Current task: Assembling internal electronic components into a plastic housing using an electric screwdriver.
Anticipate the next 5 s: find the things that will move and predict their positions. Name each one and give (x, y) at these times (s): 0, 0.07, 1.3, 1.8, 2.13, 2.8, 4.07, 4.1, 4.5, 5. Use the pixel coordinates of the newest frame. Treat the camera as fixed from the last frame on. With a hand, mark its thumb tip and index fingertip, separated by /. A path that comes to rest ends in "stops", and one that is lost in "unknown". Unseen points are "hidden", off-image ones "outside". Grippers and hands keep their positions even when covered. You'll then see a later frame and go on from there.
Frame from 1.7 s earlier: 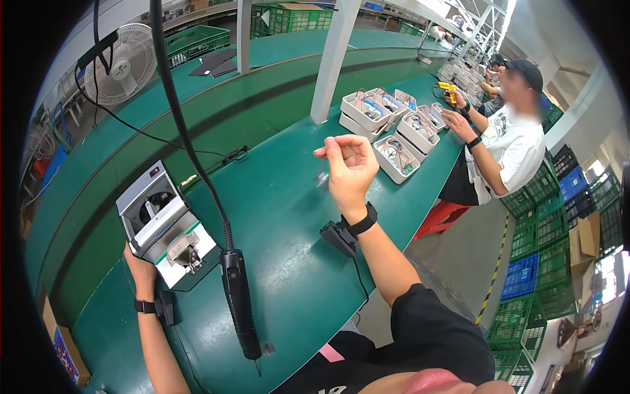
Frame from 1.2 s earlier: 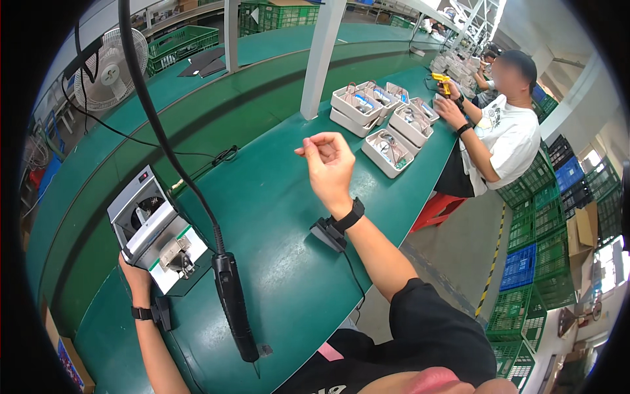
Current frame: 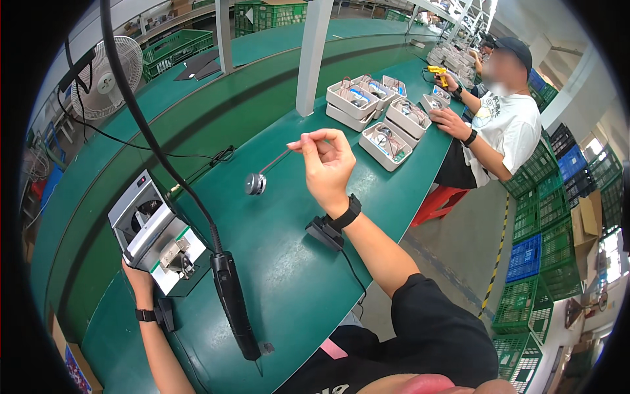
small round metal motor with red and black wires: (256, 184) (270, 182) (310, 169) (299, 176) (293, 180) (282, 187) (281, 181) (281, 182) (285, 179) (290, 176)
right hand: (305, 137)/(312, 137) (306, 136)/(312, 136) (317, 132)/(324, 133) (296, 141)/(304, 140) (290, 146)/(296, 145) (278, 193)/(279, 184) (275, 187)/(273, 182) (275, 187)/(273, 181) (270, 173)/(273, 169) (277, 175)/(274, 168)

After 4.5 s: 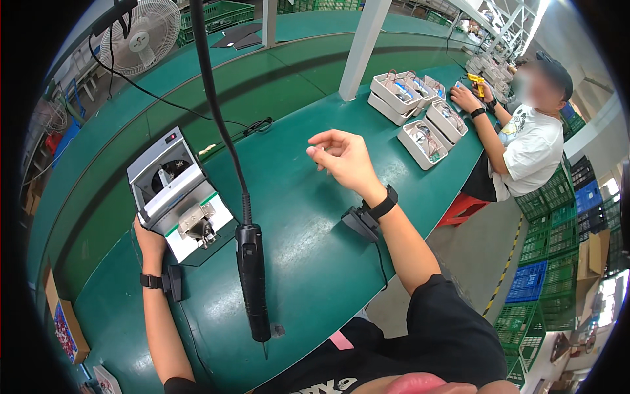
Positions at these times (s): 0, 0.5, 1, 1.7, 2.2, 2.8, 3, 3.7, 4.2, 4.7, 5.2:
small round metal motor with red and black wires: (323, 159) (328, 156) (327, 156) (328, 156) (329, 156) hidden hidden hidden (316, 160) (314, 173) (316, 169)
right hand: (310, 150)/(312, 147) (314, 153)/(313, 146) (316, 153)/(315, 147) (307, 160)/(313, 158) (320, 159)/(313, 150) (322, 152)/(318, 144) (315, 155)/(313, 151) (308, 170)/(311, 163) (315, 164)/(311, 155) (318, 166)/(310, 161) (323, 166)/(320, 164)

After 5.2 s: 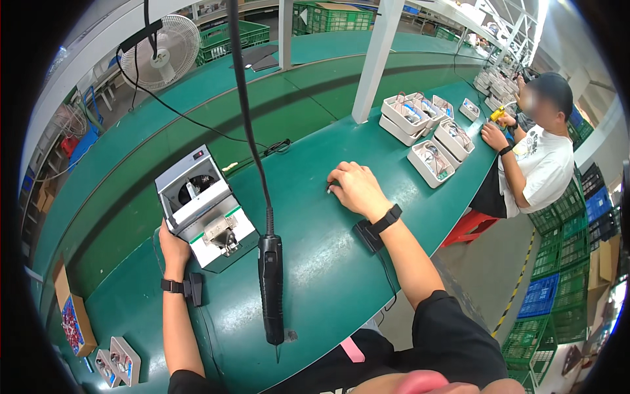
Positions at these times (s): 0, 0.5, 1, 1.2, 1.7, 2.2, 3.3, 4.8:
small round metal motor with red and black wires: (332, 187) (331, 175) (301, 216) (301, 216) (301, 216) (301, 216) (341, 186) (348, 182)
right hand: (338, 184)/(336, 182) (338, 178)/(342, 173) (352, 154)/(353, 137) (365, 158)/(371, 147) (361, 167)/(357, 168) (360, 147)/(361, 145) (349, 172)/(354, 172) (350, 161)/(345, 160)

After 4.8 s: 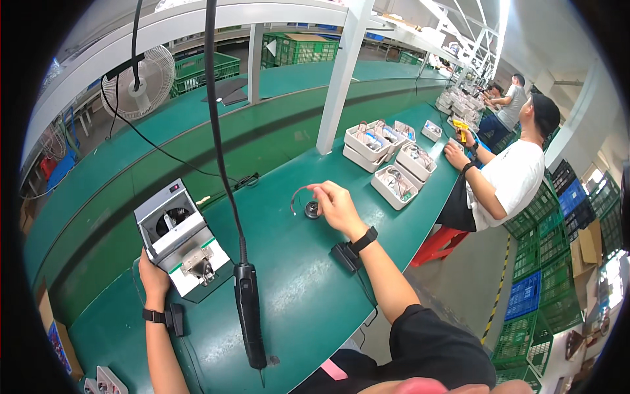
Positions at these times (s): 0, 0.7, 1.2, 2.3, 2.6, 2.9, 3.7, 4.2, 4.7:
right hand: (315, 191)/(310, 190) (316, 184)/(314, 185) (308, 194)/(312, 192) (297, 209)/(289, 204) (306, 206)/(290, 201) (305, 205)/(292, 202) (302, 203)/(303, 194) stops

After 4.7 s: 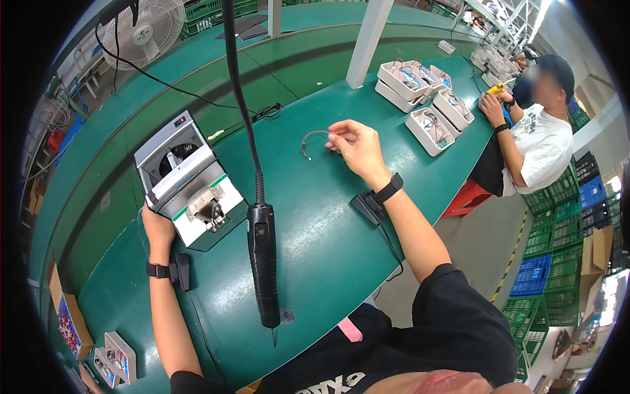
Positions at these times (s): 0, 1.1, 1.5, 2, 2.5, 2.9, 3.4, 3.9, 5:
right hand: (332, 136)/(331, 130) (334, 149)/(331, 144) (334, 139)/(331, 134) (337, 137)/(327, 130) (338, 138)/(330, 132) (352, 125)/(350, 122) (359, 120)/(355, 119) (334, 134)/(329, 134) (329, 141)/(325, 140)

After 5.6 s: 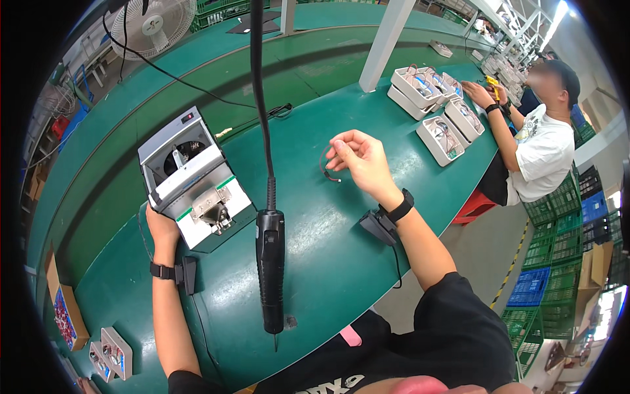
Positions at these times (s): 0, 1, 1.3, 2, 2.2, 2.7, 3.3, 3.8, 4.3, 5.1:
small round metal motor with red and black wires: (341, 163) (360, 151) (365, 151) (360, 148) (349, 151) (352, 136) (357, 144) (349, 149) (331, 164) (368, 137)
right hand: (336, 141)/(332, 145) (360, 146)/(388, 116) (358, 156)/(382, 159) (354, 155)/(363, 143) (349, 144)/(347, 138) (363, 126)/(352, 120) (367, 133)/(352, 139) (359, 142)/(344, 146) (362, 142)/(349, 140) (366, 141)/(353, 140)

